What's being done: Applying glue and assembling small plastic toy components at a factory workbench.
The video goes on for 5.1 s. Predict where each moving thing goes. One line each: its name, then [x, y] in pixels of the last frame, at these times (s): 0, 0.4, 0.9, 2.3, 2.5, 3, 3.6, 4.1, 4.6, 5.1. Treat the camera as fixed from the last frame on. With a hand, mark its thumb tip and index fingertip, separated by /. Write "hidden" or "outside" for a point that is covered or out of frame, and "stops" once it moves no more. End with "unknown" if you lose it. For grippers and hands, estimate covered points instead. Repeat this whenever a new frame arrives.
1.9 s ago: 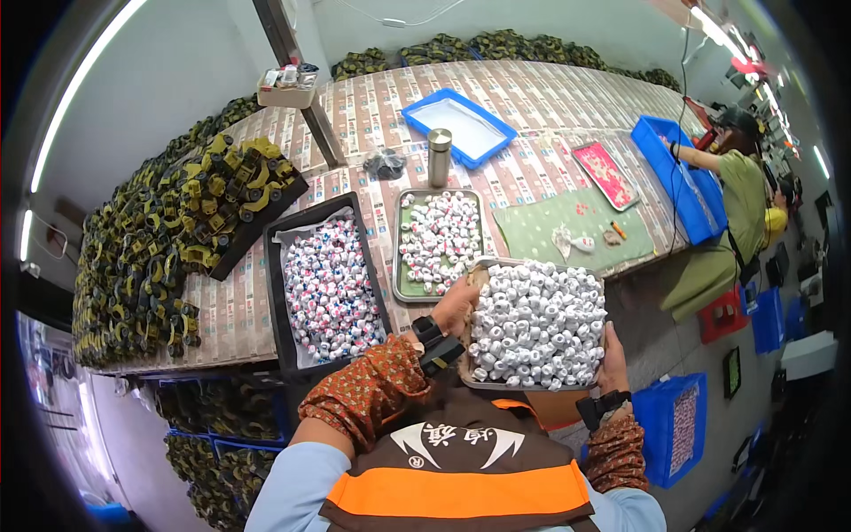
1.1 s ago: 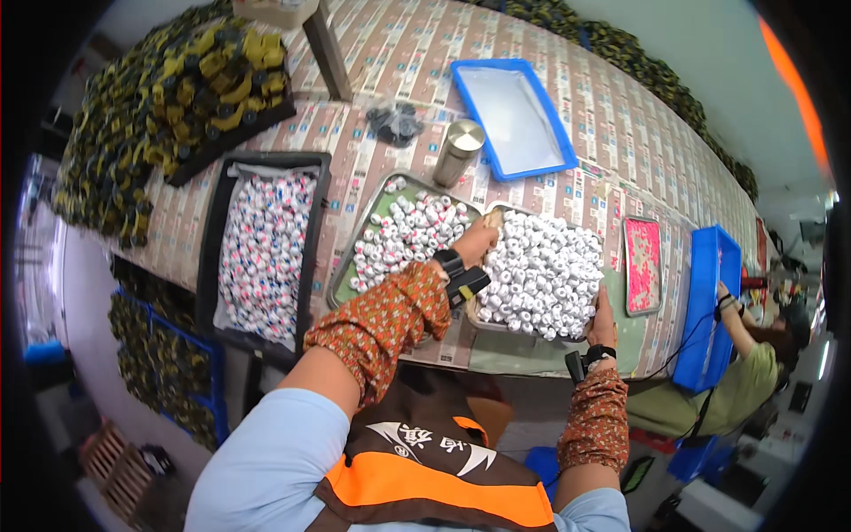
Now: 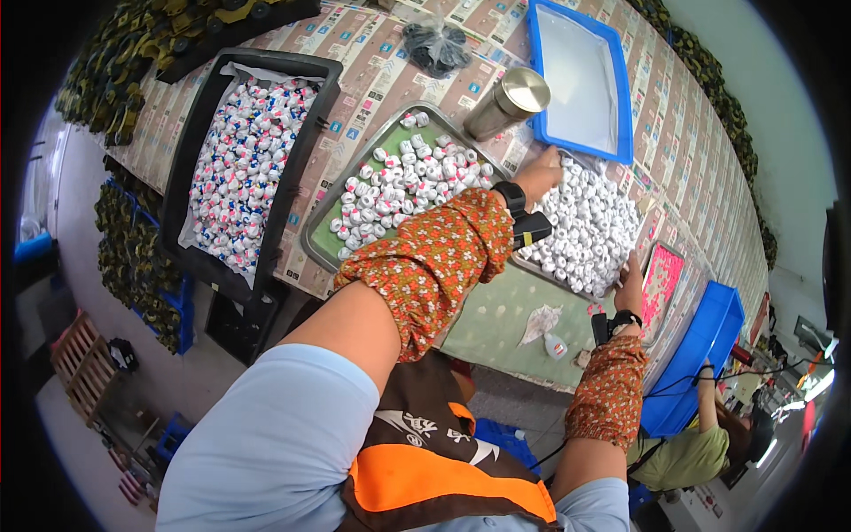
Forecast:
left hand: [560, 176]/[558, 154] [519, 211]/[536, 180] [340, 348]/[364, 347] [364, 346]/[371, 334] [409, 337]/[407, 319] [430, 378]/[427, 366] [424, 332]/[422, 320] [422, 301]/[417, 287] [399, 331]/[385, 325] [395, 361]/[402, 347]
right hand: [634, 254]/[620, 254] [630, 290]/[622, 282] [483, 337]/[498, 332] [496, 343]/[507, 341] [491, 350]/[496, 344] [511, 379]/[507, 369] [506, 376]/[506, 366] [502, 375]/[506, 365] [641, 336]/[637, 333] [656, 310]/[662, 310]

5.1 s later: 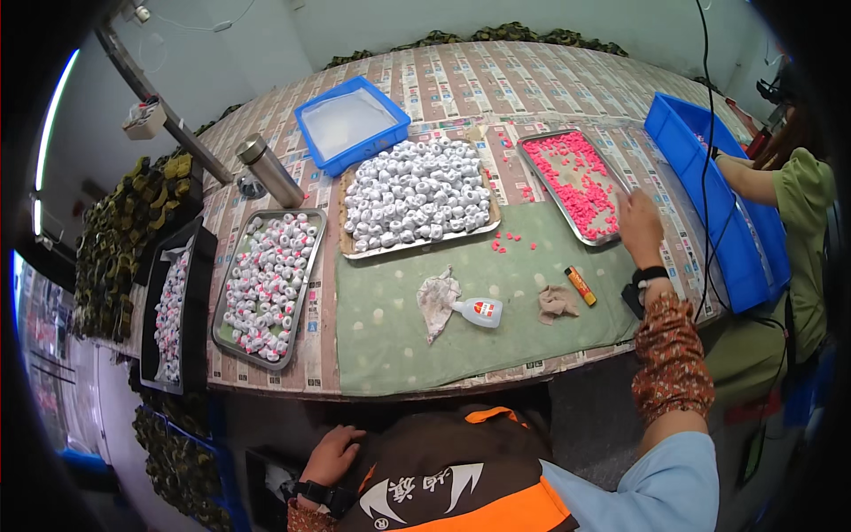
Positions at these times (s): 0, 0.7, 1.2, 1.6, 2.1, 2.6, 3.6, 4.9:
handful of small pink pieces: hidden [578, 198] [587, 197] [506, 260] [496, 264] stops
small glue bottle with red label: [481, 311] [481, 311] [481, 311] [481, 311] [481, 311] [481, 311] [480, 307] [373, 295]
left hand: [357, 448]/[361, 432] [360, 457]/[362, 438] [359, 458]/[362, 438] [357, 463]/[361, 442] [338, 441]/[346, 419] [338, 384]/[352, 370] [357, 374]/[376, 358] [326, 361]/[326, 360]
right hand: [617, 197]/[630, 193] [551, 200]/[567, 188] [565, 189]/[578, 195] [485, 237]/[500, 243] [520, 255]/[503, 249] [560, 312]/[551, 302] [494, 320]/[483, 290] [383, 302]/[377, 278]

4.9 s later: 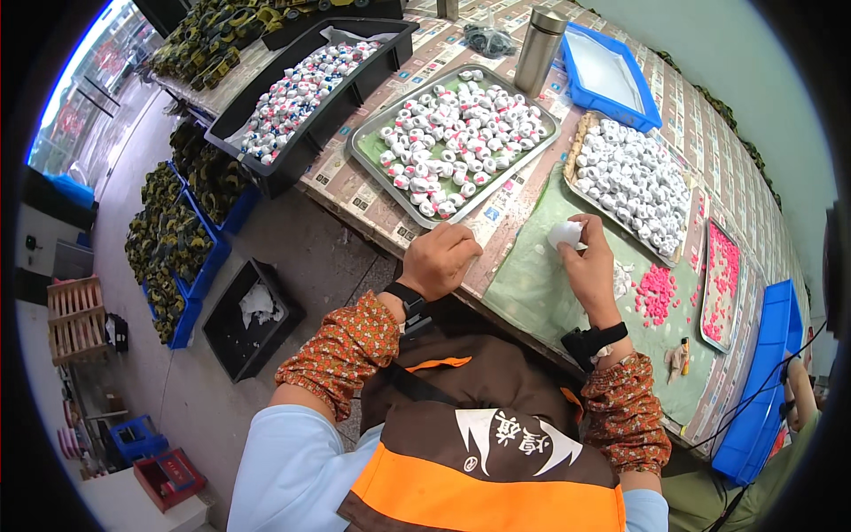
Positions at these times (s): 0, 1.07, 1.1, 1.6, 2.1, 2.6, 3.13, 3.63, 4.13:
left hand: [470, 252]/[475, 253] [488, 253]/[486, 240] [490, 254]/[488, 240] [506, 270]/[507, 256] [270, 386]/[274, 373] outside/[342, 531] outside [329, 509]/[330, 498] [244, 527]/[249, 525]
right hand: [562, 244]/[573, 222] [495, 264]/[497, 253] [495, 262]/[498, 253] [505, 279]/[523, 260] [518, 271]/[531, 260] [525, 267]/[539, 255] [486, 245]/[499, 240] [220, 361]/[224, 360] [177, 386]/[180, 382]

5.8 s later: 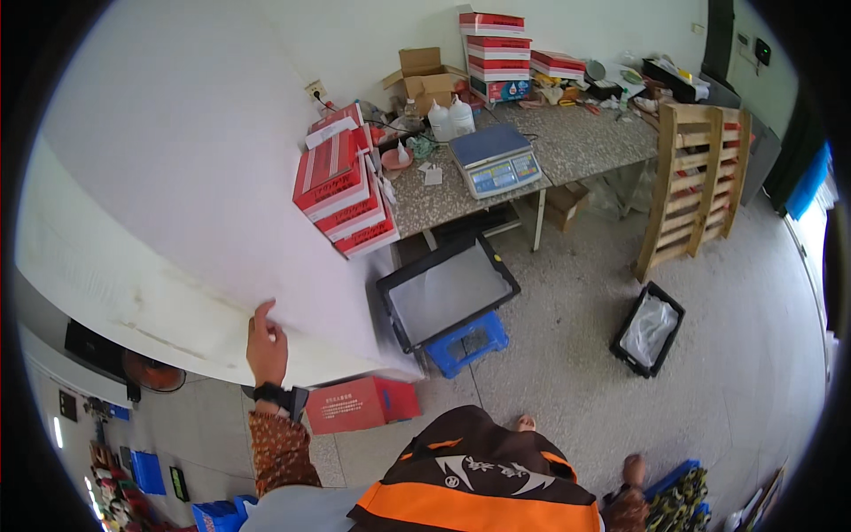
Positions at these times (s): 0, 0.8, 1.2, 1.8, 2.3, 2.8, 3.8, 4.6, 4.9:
small glue bottle with red label: hidden [412, 154] [412, 154] [411, 151] [412, 153] [402, 140] [402, 106] [475, 148] [490, 182]
left hand: [280, 330]/[277, 303] [276, 330]/[273, 317] [264, 317]/[263, 296] [231, 323]/[229, 307] [234, 329]/[230, 313] [238, 327]/[234, 309] [237, 336]/[233, 317] [251, 283]/[250, 284] [310, 273]/[310, 264]
right hand: [632, 460]/[635, 460] [506, 187]/[506, 186] [435, 160]/[433, 156] [420, 152]/[416, 148] [418, 154]/[412, 153] [402, 139]/[406, 139] [398, 104]/[410, 105] [472, 154]/[482, 161] [487, 192]/[494, 191]

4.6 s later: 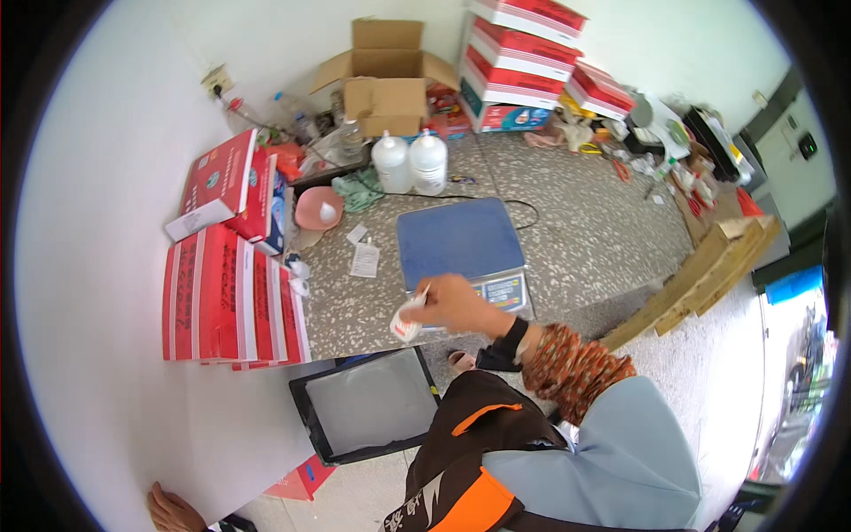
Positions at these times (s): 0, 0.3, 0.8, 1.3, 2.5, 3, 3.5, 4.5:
small glue bottle with red label: [408, 319] [420, 401] [386, 520] outside outside outside outside outside
left hand: [158, 487]/[157, 483] [206, 490]/[202, 481] [398, 507]/[386, 488] outside/[383, 530] outside outside outside outside
right hand: [403, 317]/[419, 309] [414, 403]/[428, 381] [391, 530]/[379, 511] outside/[377, 530] outside outside outside outside

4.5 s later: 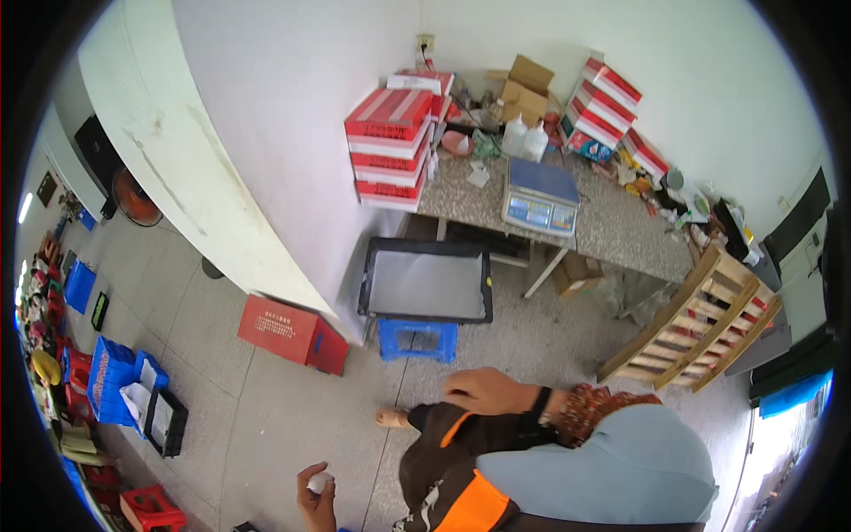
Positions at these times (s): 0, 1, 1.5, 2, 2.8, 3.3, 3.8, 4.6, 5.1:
small glue bottle with red label: [319, 483] [551, 265] [585, 226] [617, 211] [619, 194] [625, 205] [629, 212] [638, 261] [638, 273]
scissors with yellow and orange handles: hidden [645, 201] [646, 211] [641, 232] [654, 199] [652, 211] [654, 218] [659, 276] [655, 284]
left hand: [332, 480]/[323, 465] [558, 262]/[540, 261] [591, 230]/[579, 225] [622, 215]/[619, 206] [627, 198]/[616, 187] [633, 209]/[622, 201] [636, 218]/[628, 207] [639, 264]/[639, 256] [640, 277]/[639, 269]
right hand: [449, 400]/[452, 395] [649, 220]/[651, 219] [648, 230]/[650, 227] [644, 233]/[639, 232] [651, 216]/[645, 217] [647, 222]/[650, 219] [648, 229]/[655, 227] [652, 284]/[658, 285] [650, 295]/[658, 299]

